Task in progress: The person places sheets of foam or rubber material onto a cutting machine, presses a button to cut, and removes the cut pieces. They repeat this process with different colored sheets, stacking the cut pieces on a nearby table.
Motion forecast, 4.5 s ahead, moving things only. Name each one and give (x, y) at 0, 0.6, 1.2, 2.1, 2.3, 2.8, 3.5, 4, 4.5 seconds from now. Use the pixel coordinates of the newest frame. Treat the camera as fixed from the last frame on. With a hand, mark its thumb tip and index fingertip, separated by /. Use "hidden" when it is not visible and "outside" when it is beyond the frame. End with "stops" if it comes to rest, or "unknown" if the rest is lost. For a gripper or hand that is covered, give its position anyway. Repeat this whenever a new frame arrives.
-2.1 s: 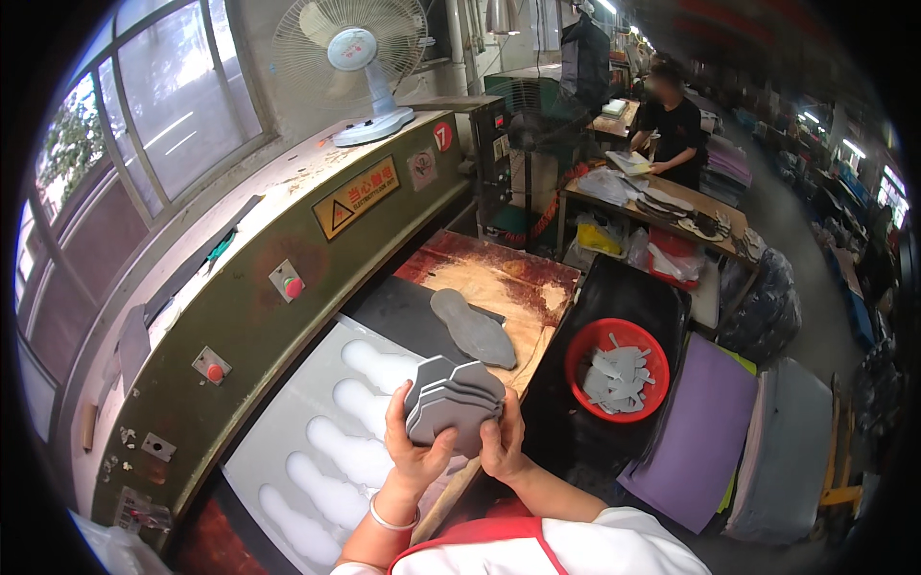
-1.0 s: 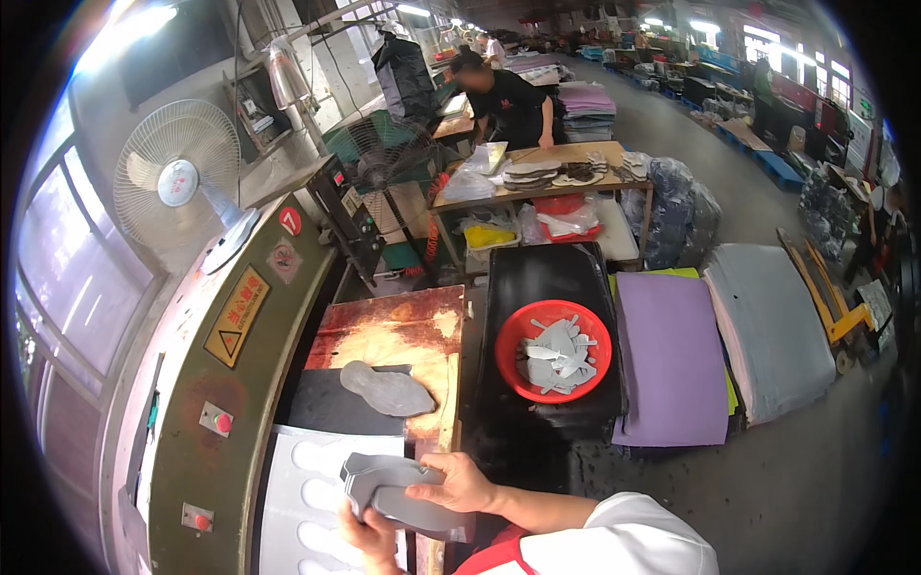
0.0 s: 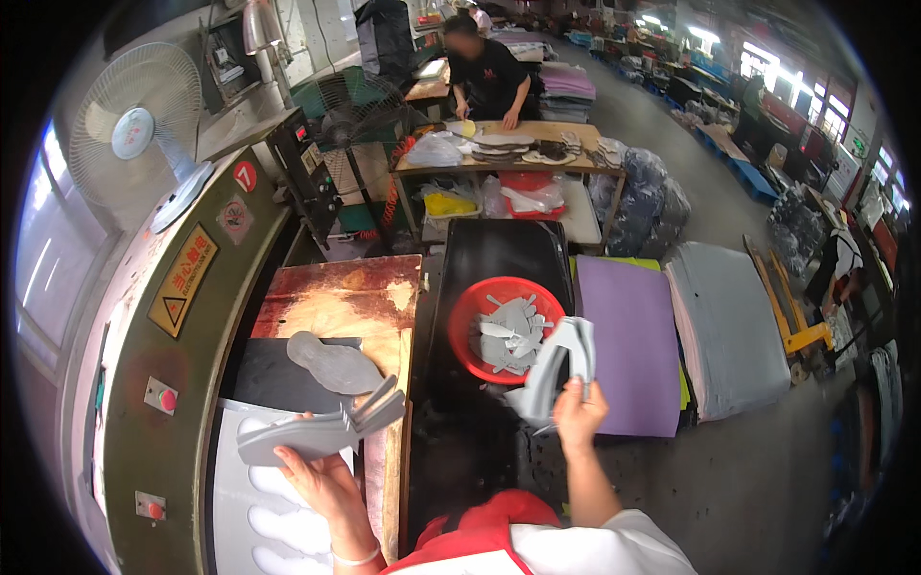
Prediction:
stack of gray cut shoe pieces: (558, 371) (622, 402) (484, 384) (367, 519) (365, 536) (333, 548) (309, 558) outside outside
left hand: (278, 451)/(282, 424) (461, 332)/(458, 324) outside (363, 527)/(355, 488) (369, 544)/(358, 511) (321, 561)/(313, 548) outside/(290, 561) outside unknown
right hand: (571, 376)/(565, 390) (624, 418)/(623, 420) (517, 385)/(493, 360) (386, 543)/(372, 537) (386, 556)/(369, 551) (367, 554)/(334, 539) (351, 536)/(313, 517) (341, 573)/(319, 555) outside/(306, 547)

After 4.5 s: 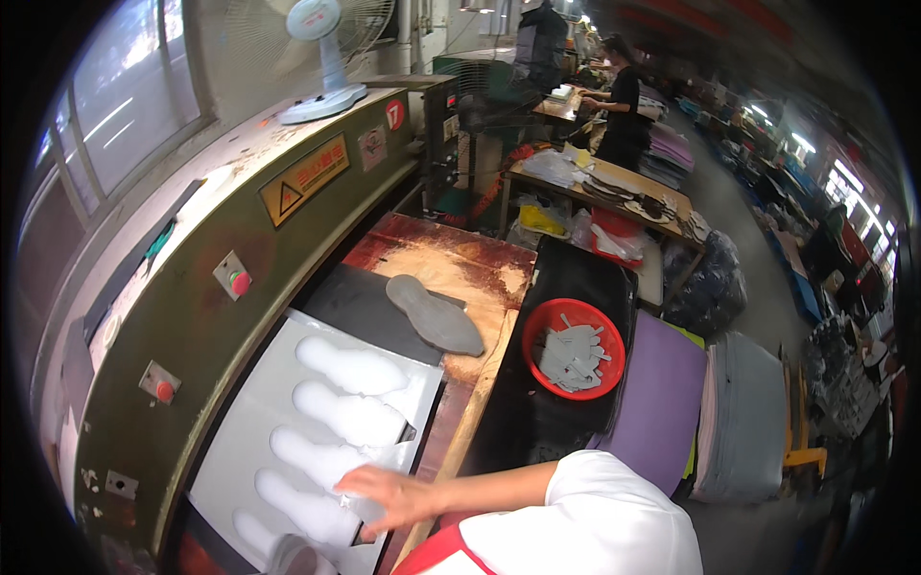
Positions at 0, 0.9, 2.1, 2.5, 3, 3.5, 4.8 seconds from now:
sole-shaped cutting die: (435, 316) (435, 316) (425, 310) (378, 349) (244, 521) (197, 413) (197, 413)
gray sheet with sole cutouts: (317, 431) (308, 460) (342, 463) (305, 478) (259, 480) (246, 469) (267, 412)
sliding wooden press table: (367, 388) (367, 388) (367, 388) (367, 388) (367, 388) (266, 508) (287, 366)
left hand: outside outside (278, 558)/(264, 560) (297, 557)/(276, 558) (317, 558)/(293, 559) (280, 553)/(261, 547) (261, 560)/(268, 568)
right hand: (367, 527)/(342, 486) (426, 377)/(431, 357) (466, 349)/(452, 305) (442, 375)/(423, 326) (318, 534)/(275, 502) (274, 419)/(270, 379) (299, 401)/(297, 389)

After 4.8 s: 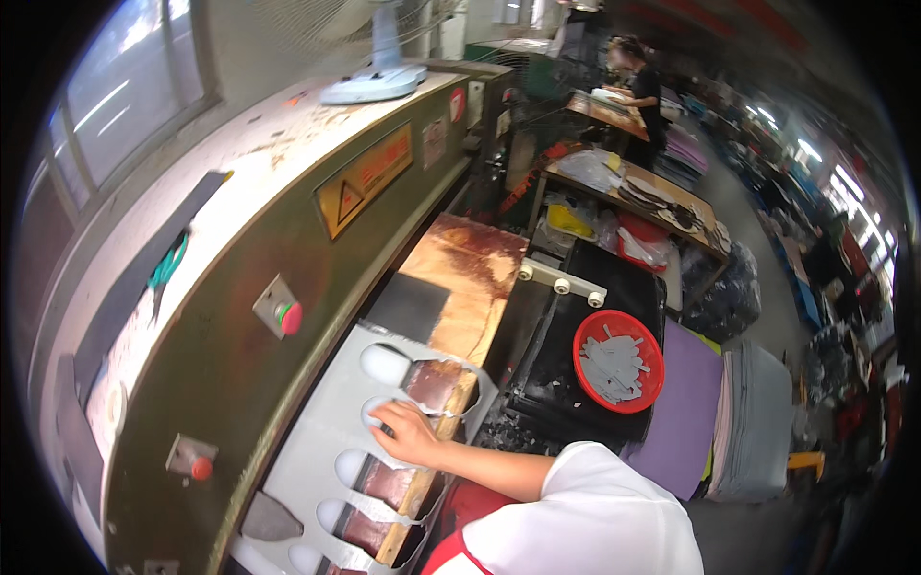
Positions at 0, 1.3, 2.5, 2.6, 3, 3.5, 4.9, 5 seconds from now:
sole-shaped cutting die: (269, 517) (269, 517) (269, 517) (269, 517) (283, 499) (298, 452) (270, 424) (270, 424)
gray sheet with sole cutouts: (345, 453) (330, 457) (305, 444) (319, 446) (344, 471) (348, 482) (296, 455) (313, 460)
sliding wooden press table: (381, 410) (339, 490) (306, 470) (310, 481) (310, 514) (310, 514) (305, 470) (308, 476)
left hand: outside outside (289, 567)/(302, 570) (306, 573)/outside outside outside (271, 567)/(284, 567) outside
right hand: (372, 433)/(370, 421) (301, 422)/(292, 364) (380, 411)/(379, 407) (350, 428)/(337, 400) (355, 525)/(327, 491) (375, 474)/(345, 437) (387, 381)/(393, 385) (370, 389)/(367, 360)

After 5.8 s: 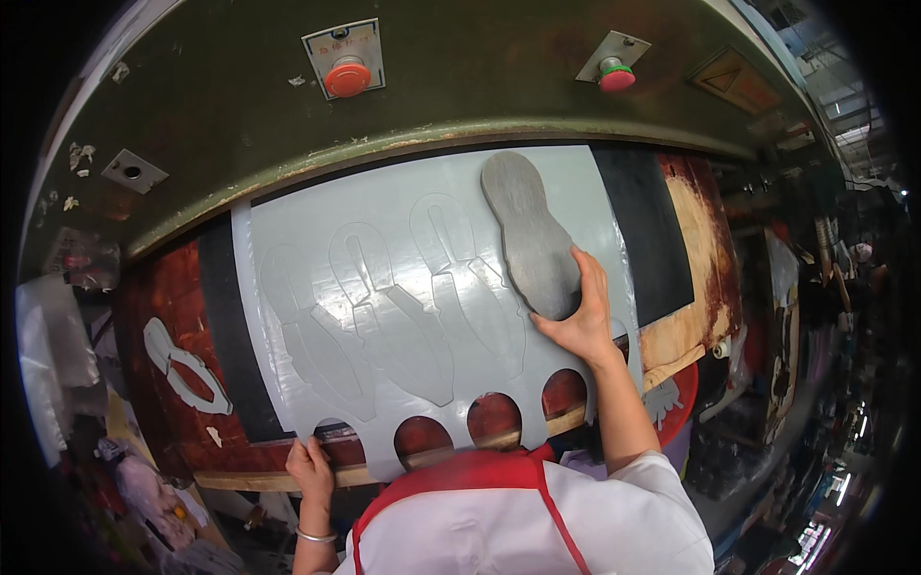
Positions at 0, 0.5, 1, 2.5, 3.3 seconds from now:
sole-shaped cutting die: (528, 234) (521, 178) hidden (574, 198) (561, 143)
gray sheet with sole cutouts: (439, 302) (421, 274) (384, 228) (423, 285) (412, 250)
sliding wooden press table: (432, 316) (420, 279) (277, 276) (449, 288) (436, 239)
left hand: (309, 438)/(315, 447) (283, 369)/(289, 382) (299, 245)/(296, 264) (303, 418)/(306, 422) (263, 307)/(267, 318)
right hand: (540, 313)/(574, 249) (528, 223)/(585, 175) (595, 103)/(649, 98) (568, 271)/(604, 213) (597, 79)/(662, 79)

